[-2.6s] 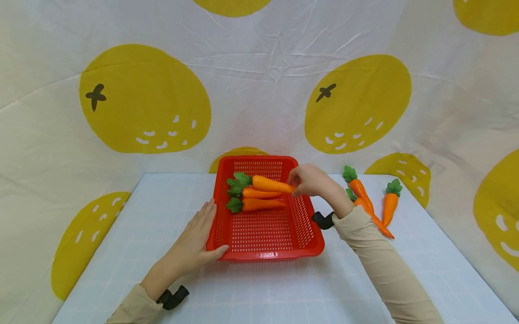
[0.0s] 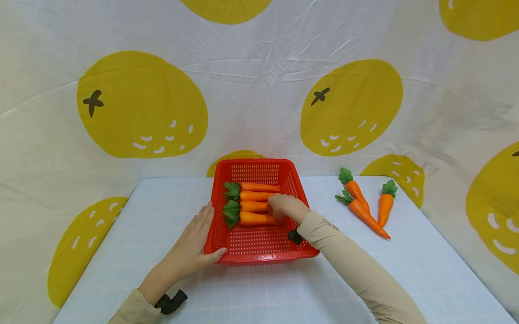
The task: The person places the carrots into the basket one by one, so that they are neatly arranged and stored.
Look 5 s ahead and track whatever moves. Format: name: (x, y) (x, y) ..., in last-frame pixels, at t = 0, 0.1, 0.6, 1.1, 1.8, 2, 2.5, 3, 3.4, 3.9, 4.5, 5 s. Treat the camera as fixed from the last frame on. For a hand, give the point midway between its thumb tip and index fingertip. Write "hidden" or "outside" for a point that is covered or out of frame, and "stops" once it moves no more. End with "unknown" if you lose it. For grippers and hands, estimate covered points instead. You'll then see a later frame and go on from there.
deep orange toy carrot: (363, 214) (363, 214) (363, 214) (363, 214) (363, 214) (363, 214) (363, 214) (363, 214) (364, 214) (364, 213) (362, 204) (357, 194)
right hand: (273, 221) (273, 221) (270, 207) (296, 181) (369, 189) (374, 198) (378, 221) (378, 229) (379, 232) (381, 232) (379, 221) (371, 211)

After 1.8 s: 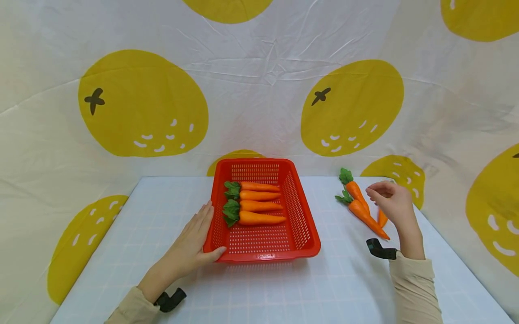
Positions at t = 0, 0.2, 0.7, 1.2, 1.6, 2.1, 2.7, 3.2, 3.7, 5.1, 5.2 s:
deep orange toy carrot: (363, 214) (363, 214) (363, 214) (363, 214) (363, 215) (364, 214) (362, 205) (357, 195) (340, 185) (265, 197) (261, 201)
right hand: (369, 189) (374, 198) (378, 222) (378, 229) (379, 233) (381, 232) (379, 221) (371, 212) (355, 201) (288, 199) (285, 201)

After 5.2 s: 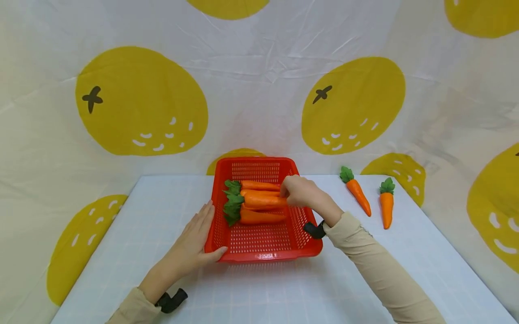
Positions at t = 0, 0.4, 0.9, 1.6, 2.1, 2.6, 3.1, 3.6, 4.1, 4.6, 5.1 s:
deep orange toy carrot: (262, 201) (258, 210) (257, 223) stops
right hand: (286, 200) (277, 210) (275, 217) (274, 223) (274, 220) (277, 222) (281, 211) (306, 177) (354, 171) (369, 187) (364, 198)

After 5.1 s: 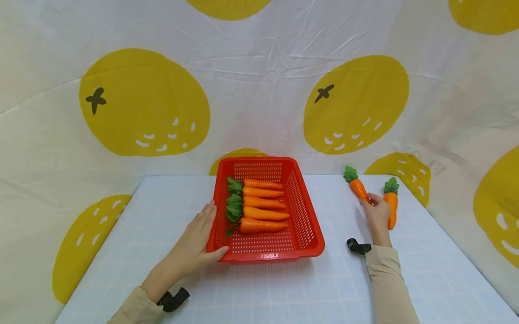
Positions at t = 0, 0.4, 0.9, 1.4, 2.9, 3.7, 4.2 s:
orange toy carrot: (360, 191) (359, 192) (358, 192) (359, 191) (342, 166) (308, 163) (280, 182)
right hand: (367, 198) (368, 203) (367, 206) (368, 205) (356, 180) (326, 178) (301, 189)

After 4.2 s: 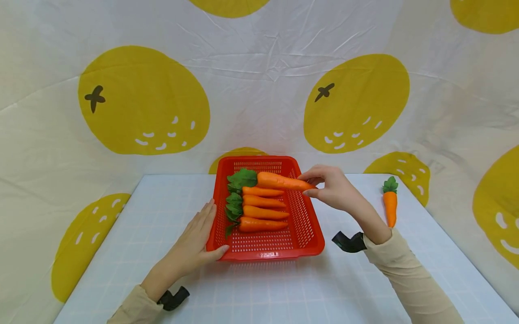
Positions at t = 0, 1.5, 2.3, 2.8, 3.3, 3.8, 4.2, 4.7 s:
orange toy carrot: (281, 182) (258, 231) (258, 237) (260, 242) stops
right hand: (301, 188) (278, 231) (276, 231) (277, 228) (289, 205) (336, 177) (383, 176) (404, 201)

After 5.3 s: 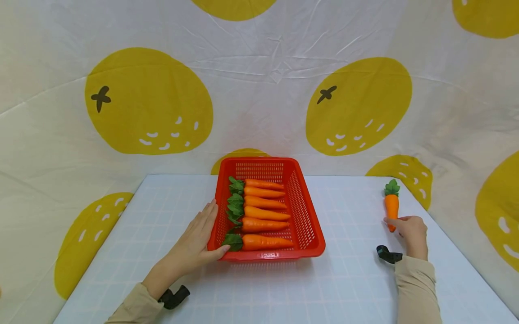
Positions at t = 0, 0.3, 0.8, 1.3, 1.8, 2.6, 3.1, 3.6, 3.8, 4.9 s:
bright orange toy carrot: (392, 209) (392, 209) (391, 208) (390, 205) (387, 196) (363, 176) (334, 168) (303, 172) (286, 181) (258, 242)
right hand: (396, 223) (397, 224) (398, 223) (398, 222) (396, 213) (374, 193) (348, 187) (320, 191) (308, 197) (281, 242)

